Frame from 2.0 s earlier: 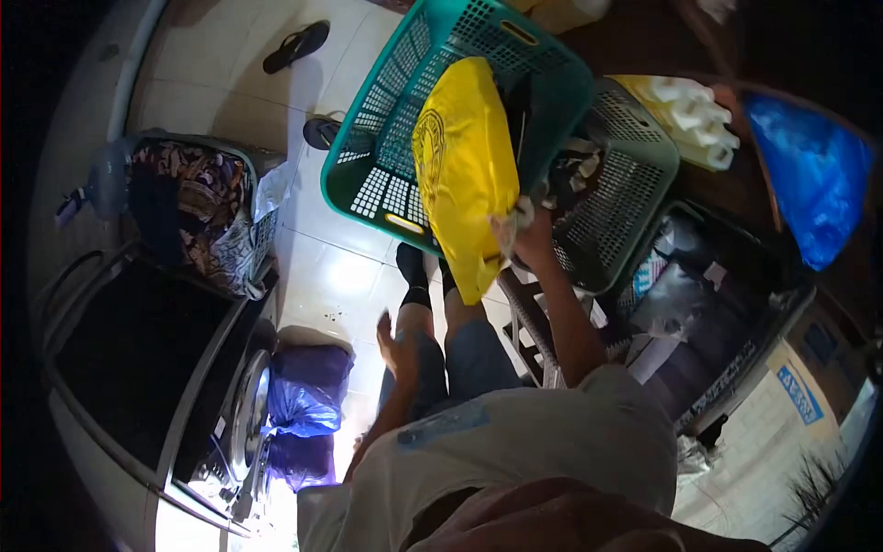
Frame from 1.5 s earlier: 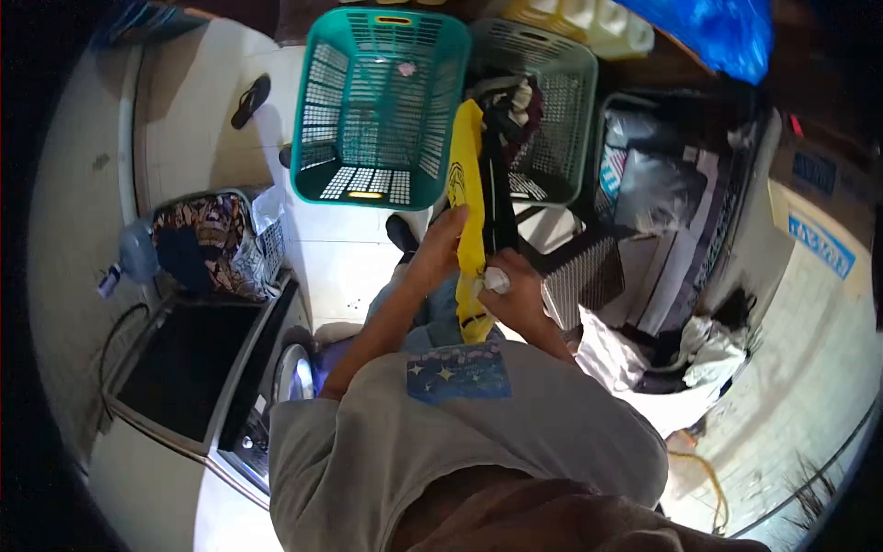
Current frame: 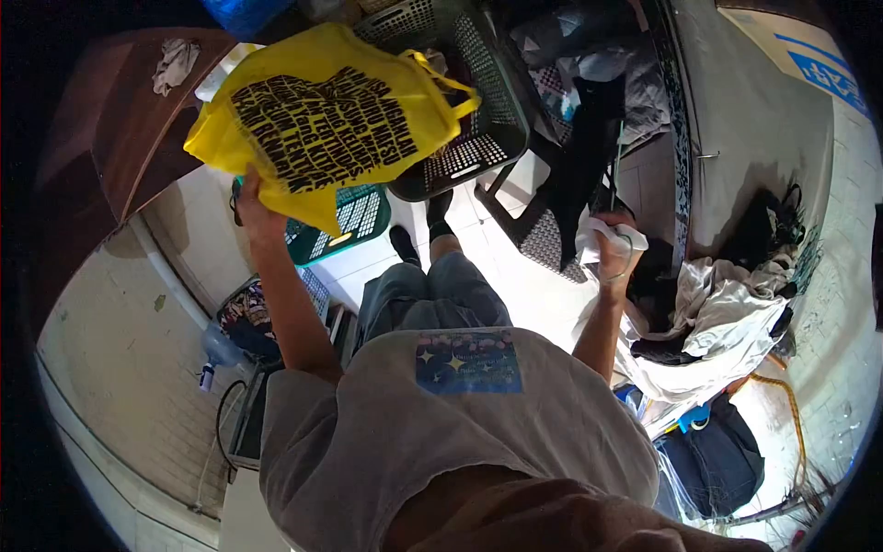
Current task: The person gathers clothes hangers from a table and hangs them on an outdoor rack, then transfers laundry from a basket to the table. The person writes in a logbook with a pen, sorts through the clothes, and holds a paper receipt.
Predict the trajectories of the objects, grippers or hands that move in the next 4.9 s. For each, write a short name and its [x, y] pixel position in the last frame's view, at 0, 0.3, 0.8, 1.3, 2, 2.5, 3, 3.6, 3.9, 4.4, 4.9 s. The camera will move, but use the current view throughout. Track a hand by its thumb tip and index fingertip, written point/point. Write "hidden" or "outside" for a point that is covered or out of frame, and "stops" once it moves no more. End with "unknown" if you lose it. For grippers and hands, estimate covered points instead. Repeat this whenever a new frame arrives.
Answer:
yellow printed tote bag: [328, 121] [359, 113] [426, 85] stops
black garment on a green hanger: [582, 159] [567, 172] [538, 155] [492, 324] [605, 466] [681, 451] [708, 339] [692, 346] stops
white paper receipt: [607, 240] [585, 240] [553, 242] [575, 422] [633, 544] [730, 507] [786, 353] [767, 378] [762, 374] [762, 371] [762, 365]
left hand: [252, 166]/[263, 148] [341, 90]/[351, 83] [518, 282]/[525, 221] [495, 405]/[503, 386] [599, 551]/[615, 547] [717, 516]/[721, 499] [790, 353]/[787, 341] [758, 376]/[756, 370] [761, 375]/[759, 364] [776, 367]/[777, 355] [771, 363]/[775, 352]
right hand: [595, 223]/[597, 219] [575, 229]/[576, 223] [548, 236]/[553, 220] [566, 465]/[595, 447] [632, 514]/[640, 511] [679, 498]/[693, 498] [715, 398]/[723, 392] [749, 394]/[751, 385] [736, 391]/[739, 384] [735, 388]/[738, 382] [735, 384]/[736, 378]

